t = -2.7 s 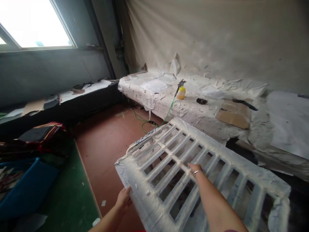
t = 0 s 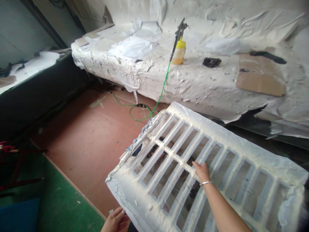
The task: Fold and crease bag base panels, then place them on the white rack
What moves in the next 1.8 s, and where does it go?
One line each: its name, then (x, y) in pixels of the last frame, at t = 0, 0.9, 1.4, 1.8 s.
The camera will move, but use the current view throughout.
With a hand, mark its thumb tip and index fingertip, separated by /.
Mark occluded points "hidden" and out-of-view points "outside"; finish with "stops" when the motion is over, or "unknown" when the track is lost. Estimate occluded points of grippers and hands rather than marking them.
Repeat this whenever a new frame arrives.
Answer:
white slotted rack: (203, 177) (200, 173) (196, 170) (195, 171)
left hand: (126, 208)/(127, 209) (155, 131)/(152, 124) (153, 128)/(152, 126) (152, 129)/(150, 123)

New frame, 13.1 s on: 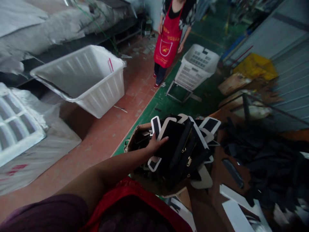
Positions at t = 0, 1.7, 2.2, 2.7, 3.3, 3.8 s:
bundle of black bag panels: hidden outside (7, 134) (24, 126) outside outside

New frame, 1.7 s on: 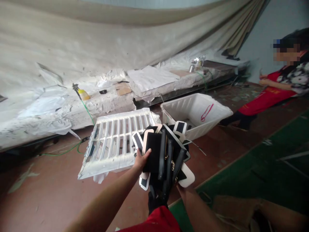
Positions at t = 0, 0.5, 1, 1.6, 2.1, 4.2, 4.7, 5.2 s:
bundle of black bag panels: (163, 158) (162, 150) (161, 144) (156, 141) (153, 139) (117, 127) stops
black bag piece with white-edged base: hidden hidden hidden (140, 157) (125, 155) (82, 144) (83, 148) (85, 142)

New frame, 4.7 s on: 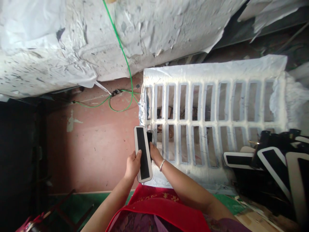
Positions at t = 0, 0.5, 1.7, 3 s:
black bag piece with white-edged base: (143, 153) (145, 144) stops
left hand: (141, 150)/(142, 153) (143, 139)/(143, 144) (140, 146)/(142, 147) (143, 142)/(143, 147)

